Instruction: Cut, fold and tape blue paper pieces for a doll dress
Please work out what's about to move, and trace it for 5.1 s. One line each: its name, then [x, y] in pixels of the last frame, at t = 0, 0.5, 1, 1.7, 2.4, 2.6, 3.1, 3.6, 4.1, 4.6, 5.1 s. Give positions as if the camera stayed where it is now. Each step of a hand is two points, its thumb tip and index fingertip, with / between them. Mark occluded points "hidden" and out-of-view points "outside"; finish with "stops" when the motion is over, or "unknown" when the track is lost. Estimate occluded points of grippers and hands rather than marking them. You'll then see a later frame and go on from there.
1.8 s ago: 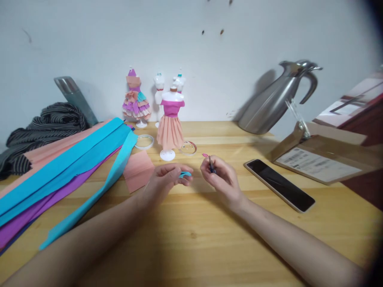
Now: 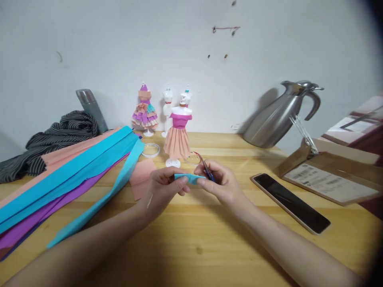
small blue paper piece: [189, 179] [195, 184] [194, 183] [193, 185] [195, 196] [195, 198] [198, 199] [199, 207] [201, 210] [200, 199] [193, 185]
blue-handled thread snips: [209, 173] [221, 180] [219, 182] [218, 179] [218, 189] [218, 188] [215, 186] [214, 193] [211, 190] [215, 182] [219, 181]
left hand: [192, 179]/[191, 177] [190, 186]/[200, 184] [191, 185]/[195, 182] [191, 181]/[193, 186] [197, 194]/[193, 198] [199, 198]/[194, 201] [204, 204]/[197, 203] [203, 214]/[195, 207] [208, 216]/[200, 205] [204, 201]/[209, 194] [201, 192]/[194, 187]
right hand: [194, 179]/[199, 178] [195, 183]/[198, 185] [196, 184]/[197, 186] [197, 185]/[197, 188] [198, 198]/[201, 200] [197, 198]/[203, 200] [197, 201]/[202, 195] [198, 215]/[206, 202] [198, 217]/[207, 190] [199, 197]/[209, 183] [196, 188]/[200, 186]

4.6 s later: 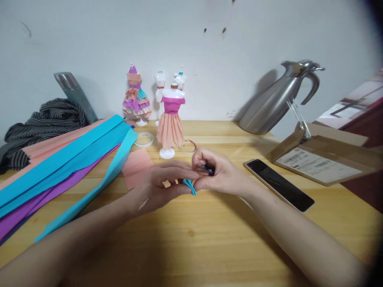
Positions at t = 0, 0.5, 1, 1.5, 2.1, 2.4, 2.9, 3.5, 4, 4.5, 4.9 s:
small blue paper piece: [191, 187] [185, 173] [184, 172] [182, 173] [183, 176] [181, 174] [181, 174] [180, 174] stops
blue-handled thread snips: [207, 169] [211, 168] [210, 167] [208, 169] [207, 171] [205, 171] [204, 173] [203, 176] stops
left hand: [195, 188]/[201, 181] [193, 179]/[186, 175] [188, 179]/[186, 177] [185, 176]/[183, 179] [187, 179]/[182, 178] [187, 177]/[181, 177] [187, 178]/[181, 177] [190, 182]/[187, 176] [190, 181]/[190, 182] stops
right hand: [190, 185]/[201, 170] [188, 176]/[192, 173] [188, 172]/[191, 175] [188, 173]/[188, 174] [192, 175]/[195, 178] [198, 177]/[205, 181] [194, 180]/[204, 182] [189, 182]/[201, 186] [187, 183]/[199, 187] stops

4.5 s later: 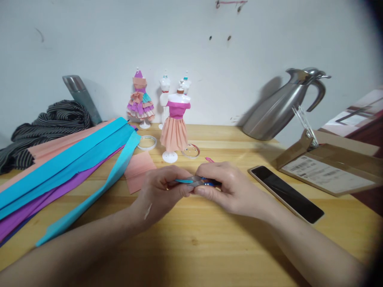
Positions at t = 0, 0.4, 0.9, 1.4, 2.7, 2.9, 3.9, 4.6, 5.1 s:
small blue paper piece: [184, 181] [184, 183] [184, 182] [185, 182] [186, 187] [187, 189] [191, 182] [188, 173] [188, 172]
blue-handled thread snips: [207, 183] [207, 183] [207, 184] [208, 184] [206, 187] [207, 189] [205, 168] [206, 163] [206, 163]
left hand: [196, 187]/[195, 186] [195, 187]/[196, 188] [196, 187]/[196, 188] [196, 186]/[195, 188] [200, 192]/[199, 197] [200, 194]/[200, 201] [196, 187]/[201, 188] [183, 178]/[192, 160] [188, 172]/[188, 165]
right hand: [193, 187]/[204, 193] [193, 189]/[205, 195] [194, 190]/[200, 194] [193, 189]/[201, 194] [200, 194]/[200, 198] [201, 197]/[207, 200] [197, 176]/[188, 180] [191, 171]/[190, 170] [189, 169]/[191, 167]

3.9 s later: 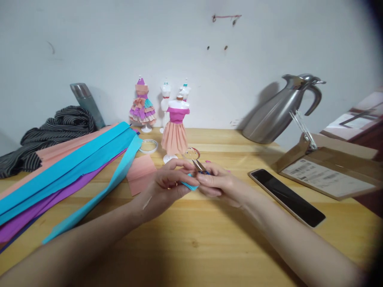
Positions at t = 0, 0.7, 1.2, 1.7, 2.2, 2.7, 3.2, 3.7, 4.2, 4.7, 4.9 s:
small blue paper piece: [190, 183] [188, 175] [188, 174] [192, 173] [191, 178] [191, 179] [188, 169] [190, 176] [186, 172] stops
blue-handled thread snips: [203, 170] [205, 165] [205, 166] [210, 165] [209, 165] [209, 165] [204, 171] [212, 184] [213, 171] [210, 172] [209, 179]
left hand: [195, 188]/[200, 189] [183, 180]/[191, 163] [188, 174]/[187, 167] [190, 176]/[185, 184] [192, 178]/[196, 181] [194, 184]/[185, 182] [184, 175]/[178, 177] [177, 171]/[179, 179] [173, 162]/[181, 164] [183, 167]/[184, 172] [182, 166]/[181, 173]
right hand: [195, 177]/[188, 182] [190, 173]/[189, 172] [189, 171]/[191, 170] [194, 165]/[195, 168] [193, 167]/[197, 169] [196, 168]/[194, 168] [192, 176]/[187, 157] [194, 183]/[183, 175] [195, 170]/[190, 170] [194, 171]/[188, 168] [195, 177]/[185, 167]

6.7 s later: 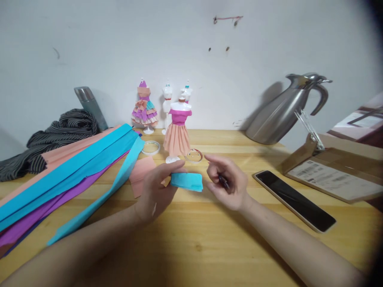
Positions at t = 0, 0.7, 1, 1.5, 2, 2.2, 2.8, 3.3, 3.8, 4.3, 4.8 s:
small blue paper piece: [187, 181] [191, 176] [192, 180] [190, 181] [181, 164] [181, 164] [183, 166] [184, 165] [185, 169] [182, 168] [180, 167]
blue-handled thread snips: [223, 182] [216, 170] [212, 168] [211, 169] [216, 192] [210, 195] [209, 194] [205, 190] [195, 180] [199, 186] [202, 191]
left hand: [183, 178]/[186, 165] [193, 183]/[191, 171] [197, 184]/[195, 182] [197, 186]/[196, 184] [187, 170]/[186, 175] [188, 170]/[187, 176] [189, 174]/[188, 177] [182, 173]/[183, 178] [179, 174]/[182, 182] [183, 173]/[180, 183] [183, 173]/[183, 179]
right hand: [208, 182]/[205, 158] [196, 177]/[204, 180] [195, 176]/[203, 179] [194, 175]/[202, 180] [203, 181]/[190, 186] [195, 185]/[189, 182] [193, 183]/[192, 184] [192, 184]/[197, 187] [204, 184]/[189, 180] [189, 183]/[195, 183] [189, 181]/[193, 186]

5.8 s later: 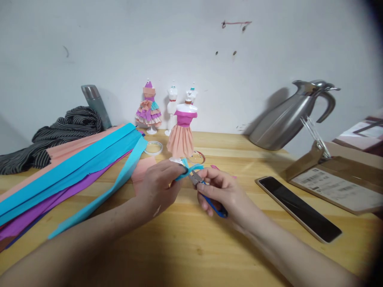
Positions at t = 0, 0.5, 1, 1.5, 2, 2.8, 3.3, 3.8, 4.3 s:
small blue paper piece: [188, 170] [188, 172] [184, 171] [181, 169] [195, 175] [198, 187] [199, 181] [192, 180] [190, 172]
blue-handled thread snips: [207, 193] [201, 188] [203, 188] [204, 190] [233, 182] [218, 180] [222, 173] [229, 169] [211, 207]
left hand: [179, 174]/[184, 182] [180, 175]/[180, 184] [186, 176]/[180, 182] [186, 174]/[184, 177] [183, 180]/[190, 179] [188, 198]/[193, 200] [185, 168]/[193, 171] [195, 180]/[193, 185] [195, 174]/[191, 185]
right hand: [193, 183]/[196, 184] [190, 185]/[196, 185] [192, 185]/[195, 185] [192, 185]/[195, 184] [207, 185]/[206, 148] [204, 186]/[192, 162] [208, 180]/[199, 157] [214, 171]/[206, 157] [196, 189]/[182, 191]

